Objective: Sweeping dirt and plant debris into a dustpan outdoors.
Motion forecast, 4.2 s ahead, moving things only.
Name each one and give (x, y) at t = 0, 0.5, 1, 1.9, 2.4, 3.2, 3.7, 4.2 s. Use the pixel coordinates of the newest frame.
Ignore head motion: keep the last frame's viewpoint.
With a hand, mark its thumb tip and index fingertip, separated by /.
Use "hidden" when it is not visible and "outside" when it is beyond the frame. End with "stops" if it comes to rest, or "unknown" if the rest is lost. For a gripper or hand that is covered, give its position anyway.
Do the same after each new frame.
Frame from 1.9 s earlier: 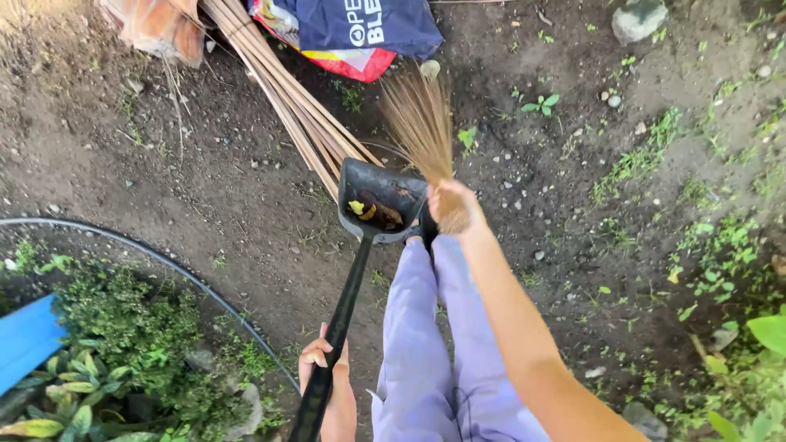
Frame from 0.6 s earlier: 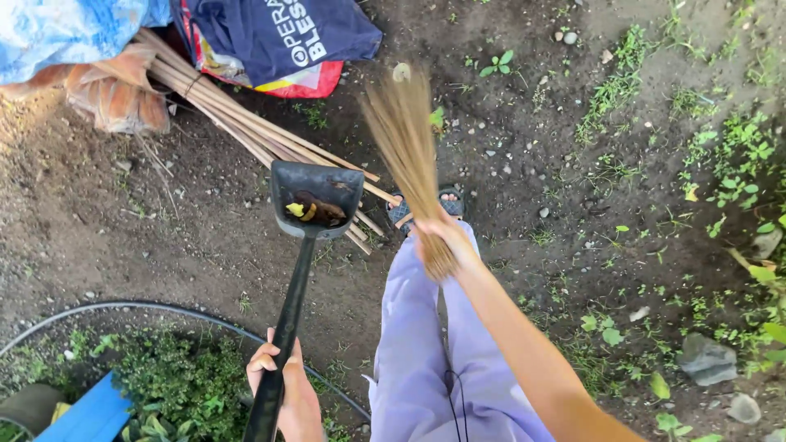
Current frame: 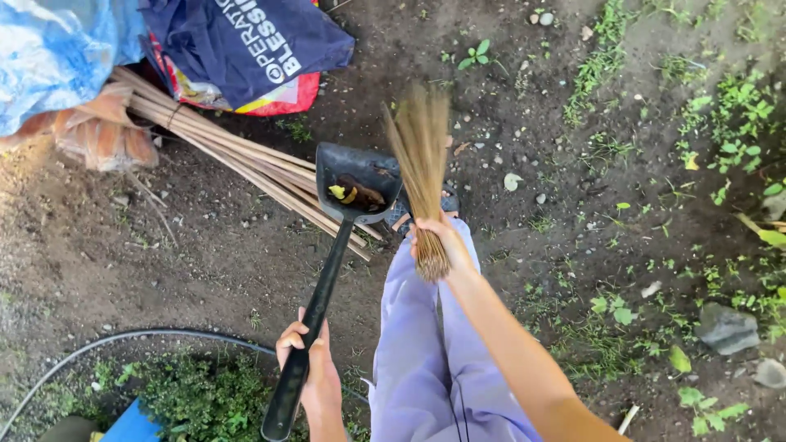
black long-handled dustpan: (350, 214) (360, 203) (452, 175) (469, 166) (548, 195) (625, 205) (626, 203) (623, 192)
stick broom: (422, 178) (525, 217) (585, 243) (482, 226) (663, 279) (733, 301) (655, 302) (618, 268)
left hand: (322, 339)/(303, 343) (345, 302)/(332, 301) (438, 247)/(434, 241) (466, 214)/(462, 205) (510, 237)/(511, 228) (589, 235)/(595, 225) stops
right hand: (425, 220)/(430, 205) (522, 258)/(519, 248) (541, 275)/(550, 265) (478, 292)/(486, 263) (617, 329)/(641, 314) (700, 351)/(723, 334) (649, 375)/(660, 344) (606, 345)/(618, 315)

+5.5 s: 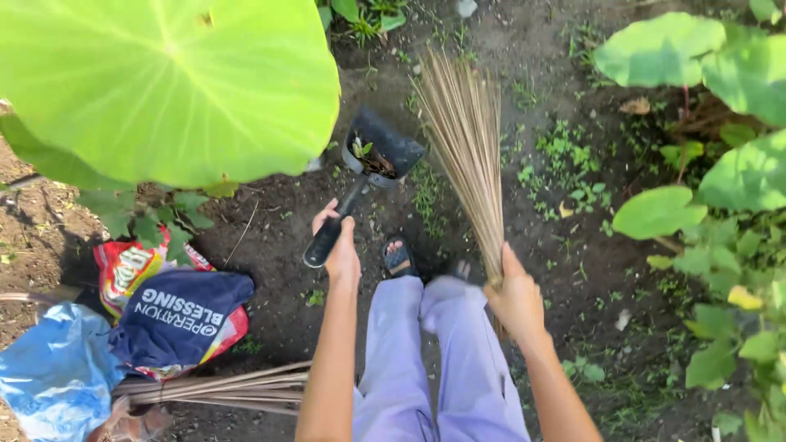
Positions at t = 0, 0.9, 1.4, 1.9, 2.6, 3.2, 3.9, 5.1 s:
black long-handled dustpan: (371, 166) (380, 54) (381, 56) (381, 59) (377, 109) (357, 180) (355, 195) (415, 43)
stick broom: (476, 178) outside outside (469, 51) (471, 54) (392, 38) (406, 80) (536, 96)
left hand: (350, 221)/(337, 216) (380, 104)/(368, 99) (384, 103)/(370, 97) (387, 109)/(372, 104) (369, 168)/(349, 164) (358, 215)/(345, 217) (356, 232)/(343, 231) (396, 87)/(394, 74)
right hand: (491, 286)/(508, 244) (594, 7)/outside outside (563, 64)/(531, 47) (561, 76)/(523, 49) (468, 73)/(444, 46) (472, 134)/(454, 103) (535, 180)/(549, 150)

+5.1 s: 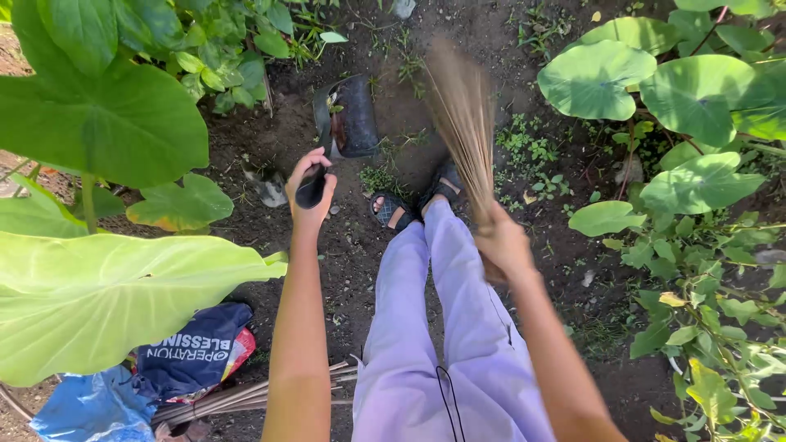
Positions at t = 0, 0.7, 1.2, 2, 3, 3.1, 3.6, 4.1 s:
black long-handled dustpan: (340, 129) (394, 99) outside outside outside outside outside outside
stick broom: (470, 153) (533, 128) outside outside outside outside outside outside
left hand: (331, 175)/(326, 165) (343, 185)/(333, 171) (459, 74)/(455, 61) (508, 8)/outside outside outside outside outside
right hand: (477, 240)/(488, 204) (526, 229)/(548, 192) (574, 84)/(573, 52) (635, 14)/(604, 21) (619, 21)/(634, 22) (600, 23)/(614, 38) outside outside/(620, 6)

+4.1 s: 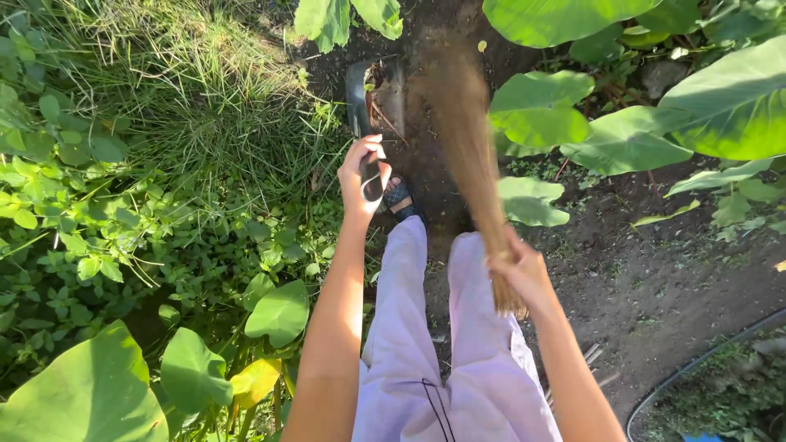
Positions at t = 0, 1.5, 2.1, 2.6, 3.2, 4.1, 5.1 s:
black long-handled dustpan: (372, 113) (367, 101) (461, 155) (530, 267) (593, 278) (613, 250) (637, 348)
stick broom: (476, 182) (437, 158) (522, 227) (552, 328) (639, 323) (618, 315) (548, 428)
left hand: (383, 163)/(377, 153) (393, 145)/(385, 133) (401, 217)/(395, 212) (486, 306)/(484, 300) (540, 303)/(547, 300) (556, 279)/(565, 274) (618, 350)/(619, 342)
right hand: (486, 258)/(499, 224) (476, 245)/(481, 197) (519, 310)/(524, 284) (541, 405)/(560, 372) (596, 365)/(614, 355) (582, 362)/(602, 348) (533, 441)/(522, 435)

